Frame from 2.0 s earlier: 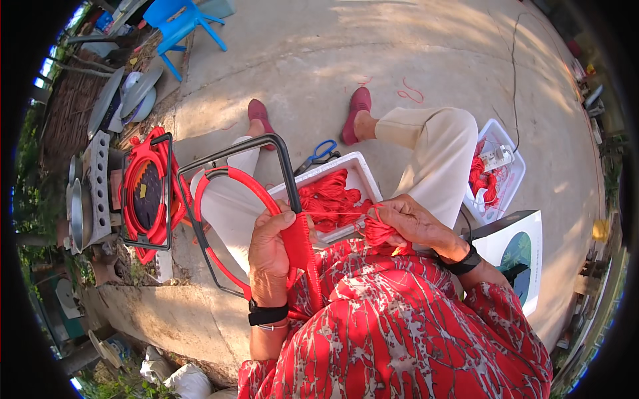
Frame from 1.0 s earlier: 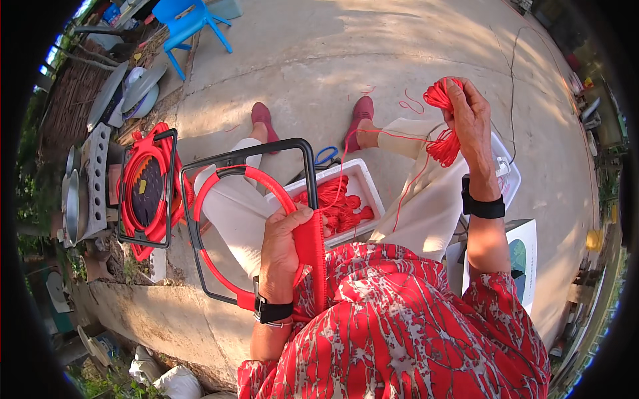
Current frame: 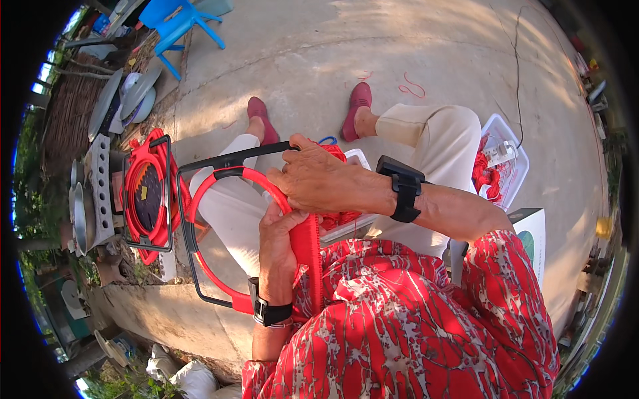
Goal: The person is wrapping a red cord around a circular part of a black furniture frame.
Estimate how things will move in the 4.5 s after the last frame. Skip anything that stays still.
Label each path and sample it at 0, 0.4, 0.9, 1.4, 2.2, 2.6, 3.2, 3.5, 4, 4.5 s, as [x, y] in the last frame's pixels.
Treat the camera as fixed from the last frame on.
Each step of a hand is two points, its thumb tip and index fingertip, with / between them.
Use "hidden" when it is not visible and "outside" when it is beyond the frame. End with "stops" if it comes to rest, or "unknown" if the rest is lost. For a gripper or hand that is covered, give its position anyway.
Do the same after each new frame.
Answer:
bundle of red cord: [324, 158] [322, 154] [311, 158] [328, 184] [469, 140] [321, 195] [344, 230] [359, 215] [369, 228] [395, 143]
left hand: [305, 210]/[301, 193] [304, 211]/[298, 192] [298, 209]/[294, 190] [298, 211]/[297, 194] [271, 214]/[271, 197] [275, 211]/[275, 196] [276, 211]/[278, 200] [278, 214]/[279, 214] [289, 216]/[288, 214] [292, 214]/[294, 212]
right hand: [296, 192]/[299, 188] [293, 193]/[294, 184] [315, 200]/[313, 185] [361, 194]/[361, 170] [450, 123]/[465, 115] [301, 204]/[308, 193] [331, 245]/[332, 226] [338, 234]/[345, 219] [349, 249]/[348, 226] [375, 161]/[382, 140]

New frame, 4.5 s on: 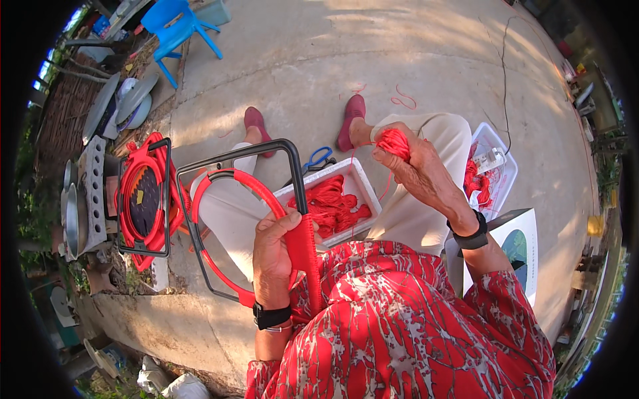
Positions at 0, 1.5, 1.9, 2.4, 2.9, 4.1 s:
bundle of red cord: [394, 147] [282, 176] [326, 166] [326, 160] [326, 159] [307, 169]
left hand: [295, 215]/[297, 213] [298, 214]/[300, 205] [302, 214]/[303, 206] [304, 215]/[301, 198] [301, 214]/[295, 195] [297, 213]/[297, 201]
right hand: [376, 163]/[382, 144] [290, 195]/[274, 174] [292, 193]/[284, 178] [294, 195]/[298, 192] [291, 201]/[292, 191] [314, 210]/[304, 194]

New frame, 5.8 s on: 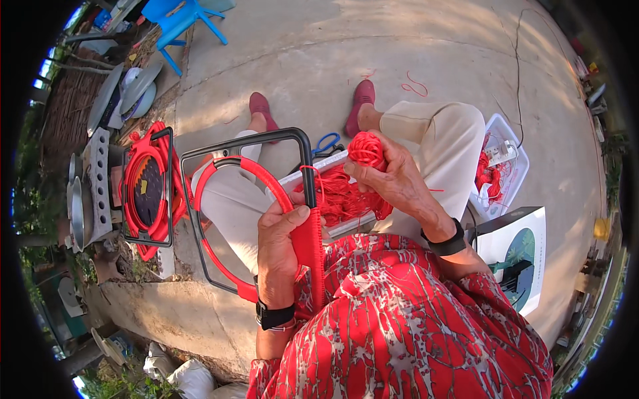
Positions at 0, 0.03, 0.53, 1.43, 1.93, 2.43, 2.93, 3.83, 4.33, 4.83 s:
black metal frame with red-wrapped ring: [250, 213] [250, 213] [248, 213] [246, 213] [247, 214] [247, 215] [245, 215] [191, 200] [194, 220] [210, 214]
bundle of red cord: [367, 163] [364, 165] [345, 199] [361, 238] [366, 236] [364, 235] [370, 235] [420, 175] [335, 134] [297, 160]
right hand: [347, 166]/[355, 159] [341, 170]/[348, 162] [331, 221]/[331, 201] [350, 254]/[347, 233] [355, 252]/[353, 233] [354, 254]/[358, 234] [355, 252]/[361, 236] [396, 172]/[393, 164] [308, 130]/[300, 111] [273, 166]/[286, 166]

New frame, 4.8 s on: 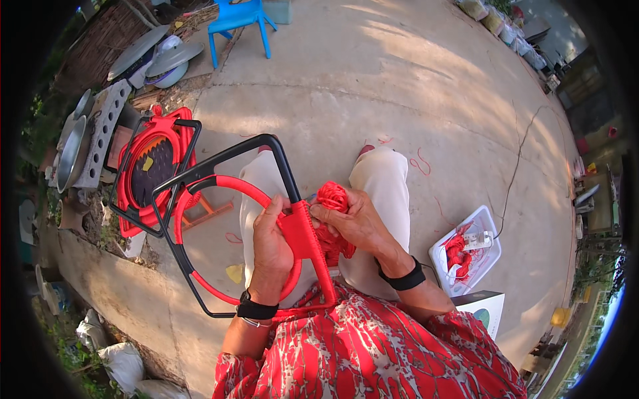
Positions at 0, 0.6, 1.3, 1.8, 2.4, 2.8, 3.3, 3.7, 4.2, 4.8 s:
black metal frame with red-wrapped ring: [234, 226] [243, 226] [242, 229] [242, 241] [252, 236] [261, 240] [291, 237] [292, 230] [295, 229] [279, 221]
bundle of red cord: [332, 211] [347, 215] [349, 211] [340, 282] [330, 315] [346, 327] [389, 238] [383, 215] [396, 229] [374, 245]
left hand: [279, 199]/[289, 202] [299, 209]/[304, 211] [294, 223]/[305, 223] [269, 244]/[290, 240] [259, 254]/[277, 255] [273, 267]/[290, 265] [307, 249]/[323, 250] [315, 237]/[331, 238] [317, 238]/[336, 237] [327, 229]/[325, 220]
right hand: [311, 209]/[319, 213] [327, 215]/[332, 218] [329, 222]/[336, 219] [331, 295]/[326, 268] [328, 310]/[319, 293] [338, 317]/[338, 302] [366, 251]/[377, 224] [358, 227]/[367, 212] [368, 237]/[375, 229] [346, 263]/[359, 252]

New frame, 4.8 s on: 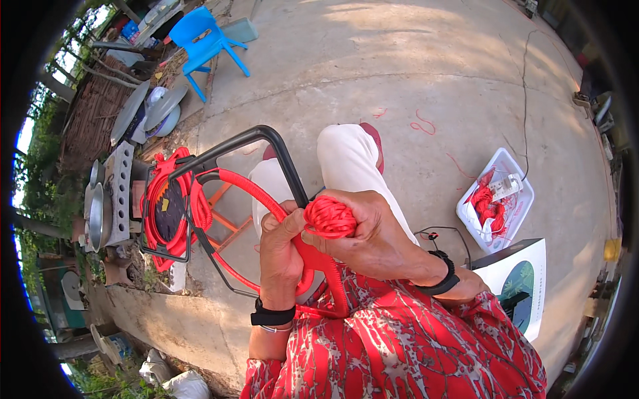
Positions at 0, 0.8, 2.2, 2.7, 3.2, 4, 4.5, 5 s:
black metal frame with red-wrapped ring: [252, 219] [254, 221] [238, 225] [231, 228] [230, 223] [220, 212] [223, 212] [227, 218]
bundle of red cord: [329, 218] [364, 218] [329, 228] [285, 209] [299, 221] [322, 225] [321, 223] [336, 215]
left hand: [297, 215]/[298, 207] [304, 214]/[313, 210] [236, 204]/[258, 208] [212, 215]/[239, 223] [227, 235]/[253, 232] [253, 235]/[264, 227] [263, 228]/[269, 225] [289, 219]/[289, 222]
right hand: [303, 243]/[315, 229] [335, 238]/[337, 231] [307, 256]/[300, 241] [253, 239]/[251, 226] [267, 256]/[264, 243] [289, 252]/[288, 239] [297, 247]/[300, 231] [319, 233]/[320, 223]

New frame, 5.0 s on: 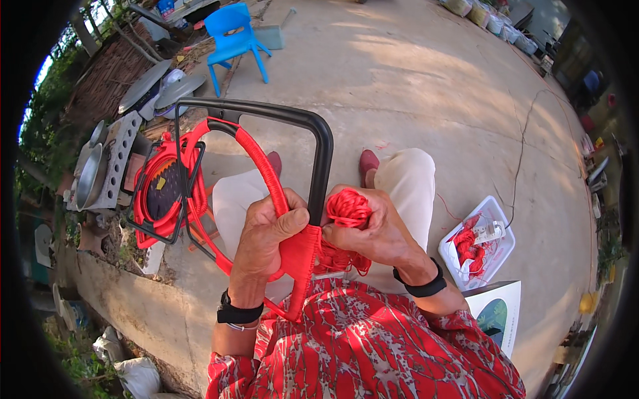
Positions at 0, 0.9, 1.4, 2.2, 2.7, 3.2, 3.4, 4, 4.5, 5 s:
black metal frame with red-wrapped ring: [246, 199] [251, 217] [251, 221] [252, 224] [248, 233] [228, 218] [232, 225] [260, 208] [293, 175] [356, 136]
bundle of red cord: [346, 217] [350, 220] [348, 210] [312, 202] [293, 214] [322, 239] [343, 234] [337, 204] [359, 213] [440, 163]
left hand: [305, 212]/[301, 217] [305, 209]/[306, 214] [305, 209]/[307, 214] [263, 208]/[281, 215] [244, 217]/[275, 227] [274, 200]/[279, 201] [275, 212]/[282, 209] [278, 183]/[298, 193] [306, 155]/[333, 173] [380, 113]/[400, 141]
right hand: [328, 231]/[330, 222] [324, 229]/[328, 221] [327, 219]/[331, 213] [286, 222]/[292, 210] [274, 229]/[283, 219] [308, 238]/[305, 224] [317, 239]/[315, 224] [309, 214]/[306, 194] [322, 207]/[333, 184] [399, 153]/[411, 127]

